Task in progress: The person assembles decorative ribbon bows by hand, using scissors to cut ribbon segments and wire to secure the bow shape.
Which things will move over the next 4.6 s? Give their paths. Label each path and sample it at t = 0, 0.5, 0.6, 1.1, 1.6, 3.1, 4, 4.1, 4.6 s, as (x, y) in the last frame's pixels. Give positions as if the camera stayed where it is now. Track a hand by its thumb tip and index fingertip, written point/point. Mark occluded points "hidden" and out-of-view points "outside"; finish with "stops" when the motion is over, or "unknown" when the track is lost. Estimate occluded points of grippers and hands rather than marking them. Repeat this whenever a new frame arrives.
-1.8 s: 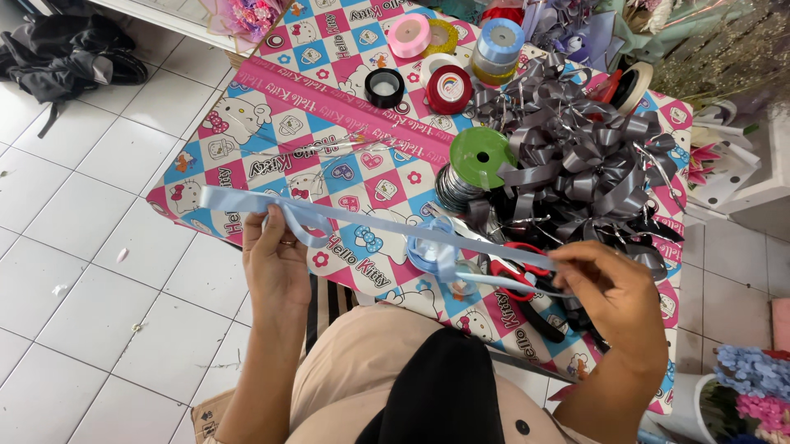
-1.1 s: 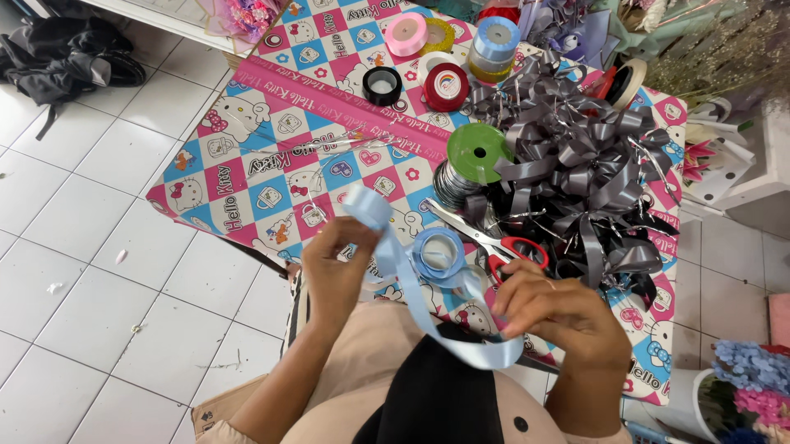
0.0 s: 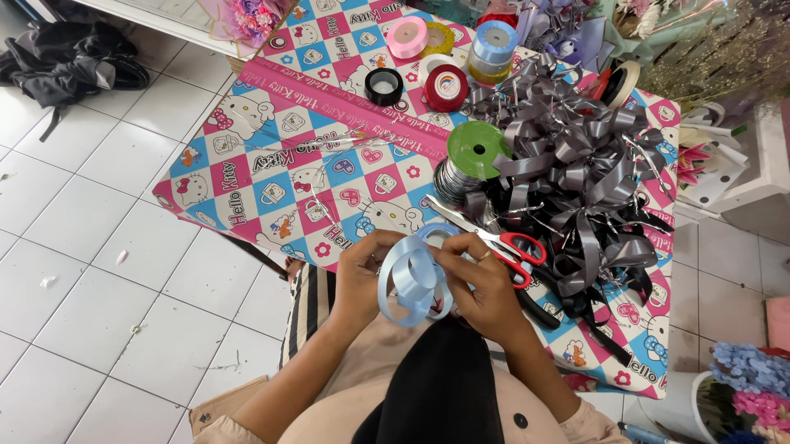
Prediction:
light blue ribbon bow: (411, 279) (407, 294) (405, 300) (399, 258) (414, 268) (425, 260) (415, 267) (407, 278) (273, 232)
left hand: (420, 257)/(412, 247) (434, 275)/(432, 251) (427, 270)/(427, 252) (366, 230)/(364, 226) (395, 245)/(394, 240) (424, 263)/(418, 254) (413, 270)/(408, 261) (404, 270)/(402, 264) (284, 225)/(288, 219)
right hand: (446, 263)/(427, 252) (437, 268)/(445, 234) (436, 269)/(445, 235) (427, 318)/(426, 269) (431, 297)/(430, 280) (429, 258)/(438, 253) (457, 256)/(443, 237) (464, 247)/(414, 253) (518, 274)/(526, 277)

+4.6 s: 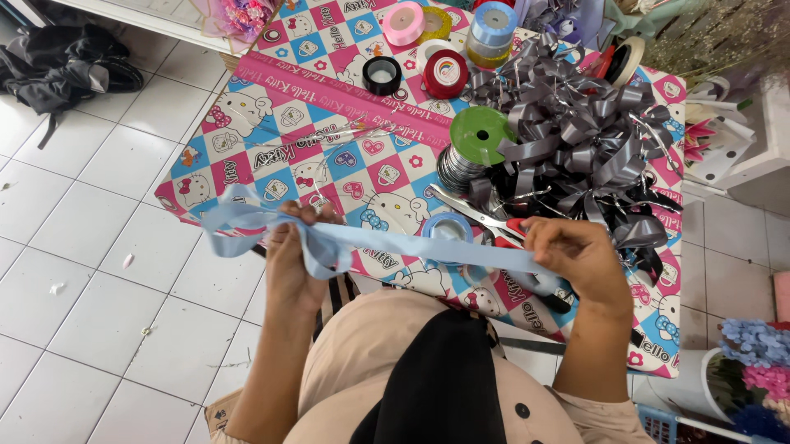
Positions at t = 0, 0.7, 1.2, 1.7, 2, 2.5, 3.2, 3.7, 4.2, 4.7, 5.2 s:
light blue ribbon bow: (284, 229) (299, 230) (262, 220) (394, 237) (418, 247) (427, 254) (421, 264) (412, 255) (424, 272) (420, 283) (427, 285)
red-handled scissors: (496, 228) (496, 228) (496, 228) (496, 228) (496, 228) (496, 228) (505, 226) (545, 269) (529, 332) (512, 332) (513, 332)
left hand: (294, 221)/(298, 215) (314, 225)/(314, 217) (272, 208)/(272, 203) (395, 241)/(389, 236) (414, 249)/(410, 248) (427, 254)/(423, 250) (427, 269)/(426, 261) (416, 258)/(414, 241) (430, 277)/(426, 279) (427, 282)/(421, 285) (435, 285)/(427, 290)
right hand: (532, 261)/(540, 263) (662, 225)/(625, 238) (561, 262)/(586, 269) (497, 216)/(505, 211) (442, 244)/(436, 232) (445, 261)/(446, 225) (525, 259)/(513, 231) (541, 313)/(550, 253) (558, 356)/(509, 340) (532, 354)/(498, 344) (552, 353)/(501, 343)

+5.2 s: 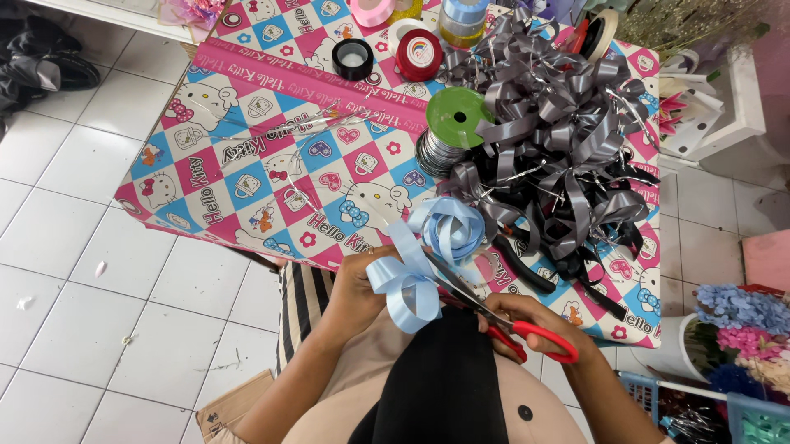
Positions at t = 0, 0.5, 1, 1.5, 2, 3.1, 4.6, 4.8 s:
light blue ribbon bow: (406, 277) (446, 280) (417, 265) (409, 265) (382, 267) (389, 223) (398, 217) (398, 215)
red-handled scissors: (496, 318) (526, 271) (559, 254) (483, 219) (489, 221) stops
silver wire piece: (381, 215) (381, 215) (381, 215) (381, 215) hidden (375, 220) (368, 230) (368, 228)
left hand: (414, 276)/(406, 282) (425, 287)/(436, 287) (396, 271)/(404, 262) (408, 281)/(404, 268) (376, 282)/(377, 269) (394, 219)/(393, 226) (393, 225)/(377, 205) (393, 222)/(375, 203)
right hand: (534, 338)/(484, 330) (591, 284)/(504, 282) (595, 285)/(545, 255) (489, 213)/(486, 196) (353, 197)/(336, 191) (414, 220)/(407, 212) (408, 218)/(427, 201) (408, 215)/(429, 200)

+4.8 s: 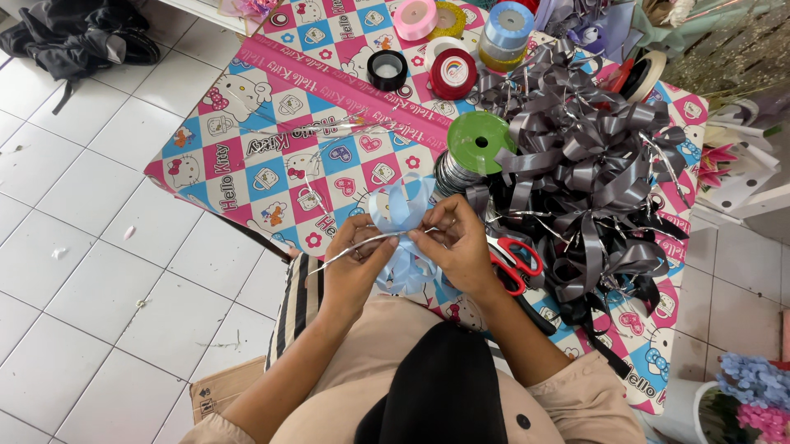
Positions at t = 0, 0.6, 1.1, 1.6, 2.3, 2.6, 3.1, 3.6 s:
light blue ribbon bow: (402, 232) (403, 233) (403, 235) (404, 233) (403, 232) (415, 230) (419, 232) (414, 267)
silver wire piece: (374, 239) (374, 241) (369, 249) (366, 245) (375, 264) (400, 286) (406, 285) (392, 219)
left hand: (396, 239)/(382, 217) (392, 239)/(372, 224) (391, 244)/(365, 228) (390, 244)/(363, 222) (394, 240)/(364, 222) (397, 242)/(385, 227) (397, 246)/(389, 231) (390, 246)/(377, 226)
right hand: (413, 234)/(436, 222) (412, 235)/(435, 225) (409, 240)/(434, 233) (408, 239)/(432, 233) (407, 246)/(422, 219) (407, 242)/(430, 209) (402, 241)/(411, 230) (398, 262)/(400, 248)

